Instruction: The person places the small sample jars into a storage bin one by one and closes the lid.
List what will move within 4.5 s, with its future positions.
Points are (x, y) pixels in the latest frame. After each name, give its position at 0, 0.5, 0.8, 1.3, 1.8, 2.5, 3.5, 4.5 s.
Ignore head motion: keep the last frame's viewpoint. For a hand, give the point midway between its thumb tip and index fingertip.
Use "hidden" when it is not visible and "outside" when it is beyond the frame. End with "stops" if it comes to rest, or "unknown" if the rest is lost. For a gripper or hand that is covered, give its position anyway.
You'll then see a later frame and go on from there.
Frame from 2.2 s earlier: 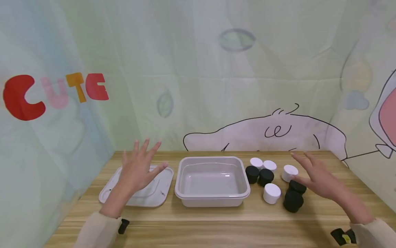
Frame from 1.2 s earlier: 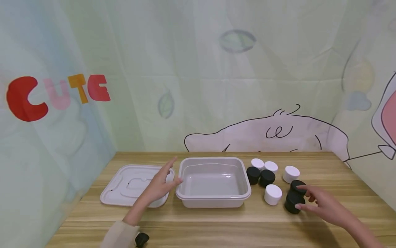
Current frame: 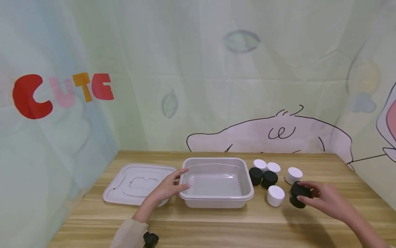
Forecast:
small black jar: (299, 196) (279, 178) (260, 170) (238, 175) (231, 186) (233, 189) stops
right hand: (288, 190) (267, 172) (250, 166) (228, 171) (221, 183) (225, 188) (258, 177) (265, 191)

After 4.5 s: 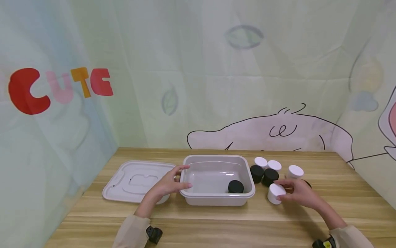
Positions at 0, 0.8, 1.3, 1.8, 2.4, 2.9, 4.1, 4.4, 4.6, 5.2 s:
small white jar: (276, 194) (271, 176) (246, 168) (225, 172) (220, 184) (221, 186) stops
right hand: (266, 190) (261, 171) (236, 164) (216, 169) (210, 181) (213, 185) (226, 177) (247, 169) (262, 168) (290, 174)

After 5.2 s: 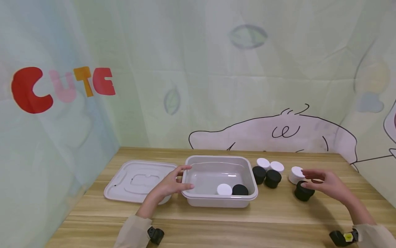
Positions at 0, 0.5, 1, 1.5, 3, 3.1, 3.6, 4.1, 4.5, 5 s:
small black jar: (304, 191) (304, 190) (304, 189) (298, 176) (213, 176) (210, 178) (208, 186) stops
right hand: (292, 176) (293, 184) (293, 183) (286, 170) (203, 172) (200, 174) (197, 184) (198, 186) (205, 179) (251, 160)

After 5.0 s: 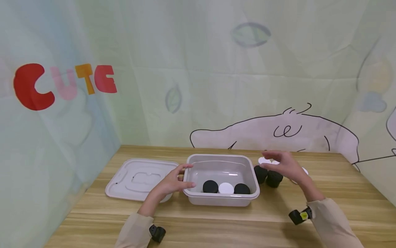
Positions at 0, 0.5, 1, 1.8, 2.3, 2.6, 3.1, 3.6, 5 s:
small white jar: (301, 175) (301, 175) (298, 175) (299, 169) (288, 159) (273, 158) (239, 162) (208, 168) (197, 185)
right hand: (253, 159) (284, 161) (288, 169) (289, 165) (279, 155) (264, 154) (230, 159) (198, 166) (187, 184)

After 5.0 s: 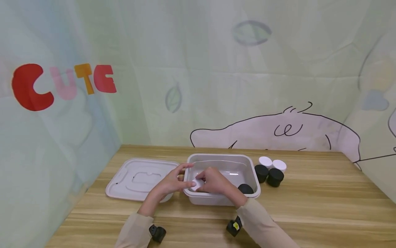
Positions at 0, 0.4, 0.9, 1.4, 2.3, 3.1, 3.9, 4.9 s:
small black jar: (275, 177) (275, 177) (275, 177) (275, 177) (275, 178) (271, 165) (244, 170) (238, 179)
right hand: (188, 184) (198, 174) (244, 156) (265, 165) (266, 174) (261, 159) (235, 165) (228, 178)

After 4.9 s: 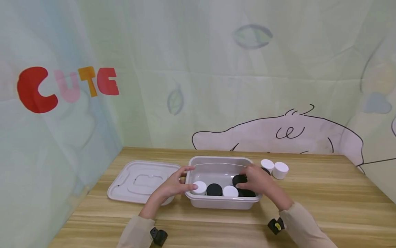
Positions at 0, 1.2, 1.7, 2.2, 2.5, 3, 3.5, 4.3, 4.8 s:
small black jar: (265, 172) (265, 172) (263, 176) (265, 173) (267, 167) (255, 165) (237, 169) (226, 178) (227, 180)
right hand: (230, 180) (255, 170) (253, 173) (256, 169) (258, 162) (247, 160) (229, 165) (218, 176) (218, 178)

